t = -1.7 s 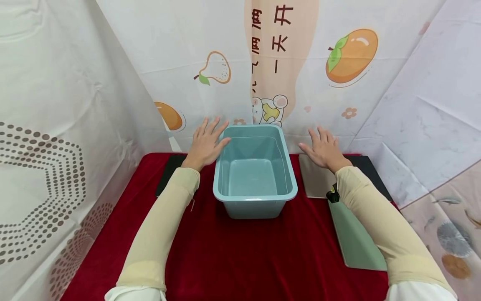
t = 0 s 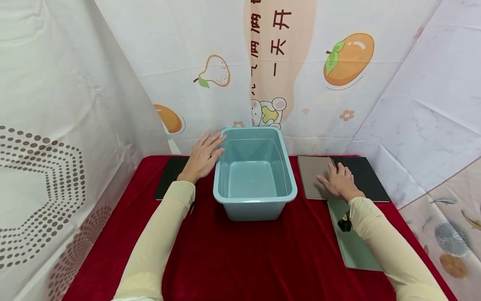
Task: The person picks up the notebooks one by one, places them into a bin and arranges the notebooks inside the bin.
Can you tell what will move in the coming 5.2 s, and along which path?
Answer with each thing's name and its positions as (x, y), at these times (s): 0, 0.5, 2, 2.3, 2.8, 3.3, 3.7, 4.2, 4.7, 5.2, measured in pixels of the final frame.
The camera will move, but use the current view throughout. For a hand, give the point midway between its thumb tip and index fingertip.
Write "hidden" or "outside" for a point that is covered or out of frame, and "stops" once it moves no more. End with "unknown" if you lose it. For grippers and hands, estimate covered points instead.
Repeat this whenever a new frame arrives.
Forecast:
right hand: (324, 170) (324, 177) (329, 183) (330, 182) (331, 183) (330, 181) (329, 176) (331, 172) (336, 168) (336, 167)

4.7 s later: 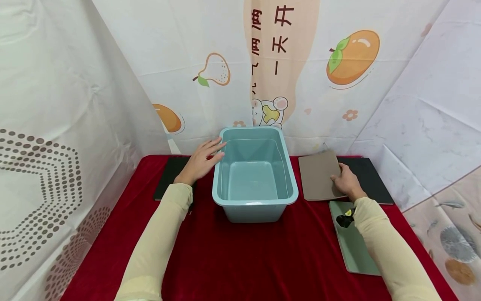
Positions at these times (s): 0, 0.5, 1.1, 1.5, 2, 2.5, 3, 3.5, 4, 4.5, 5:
taupe notebook: (321, 176) (322, 175) (326, 173) (328, 167) (330, 158) (326, 147) (315, 138) (302, 137) (293, 134) (283, 134) (274, 139)
right hand: (339, 169) (338, 168) (344, 165) (347, 158) (350, 149) (346, 136) (336, 127) (321, 127) (310, 125) (299, 123) (288, 126)

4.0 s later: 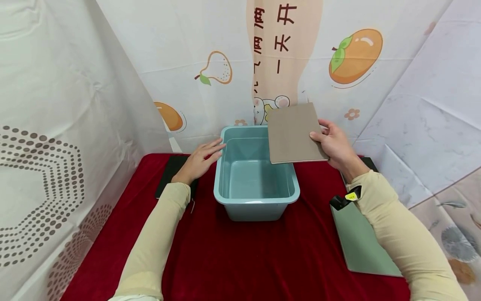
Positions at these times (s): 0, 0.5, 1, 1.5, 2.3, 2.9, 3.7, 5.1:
taupe notebook: (295, 133) (285, 133) (276, 139) (265, 145) (256, 151) (250, 157) (245, 164) (246, 172)
right hand: (312, 125) (301, 123) (289, 125) (275, 130) (262, 136) (261, 141) (252, 151) (257, 154)

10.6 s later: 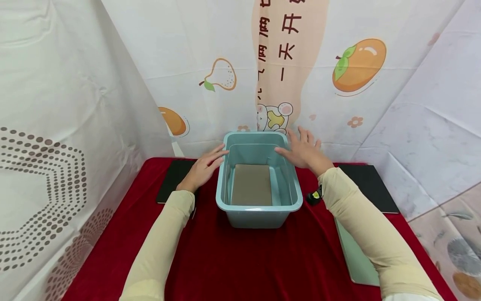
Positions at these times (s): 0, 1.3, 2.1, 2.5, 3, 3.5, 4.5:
right hand: (281, 138) (302, 152) (322, 164) (334, 172) (352, 178) (357, 193) (360, 215)

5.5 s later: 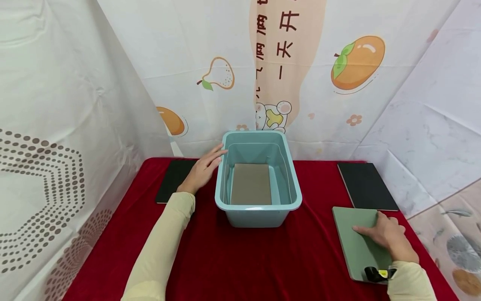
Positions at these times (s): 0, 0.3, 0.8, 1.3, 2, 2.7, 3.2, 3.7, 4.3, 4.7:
green notebook: (366, 244) (367, 244) (368, 242) (367, 242) (367, 242) (368, 240) (365, 235) (364, 225) (360, 217) (359, 213)
right hand: (369, 222) (372, 221) (374, 217) (378, 214) (383, 213) (386, 212) (383, 207) (381, 197) (376, 188) (374, 182)

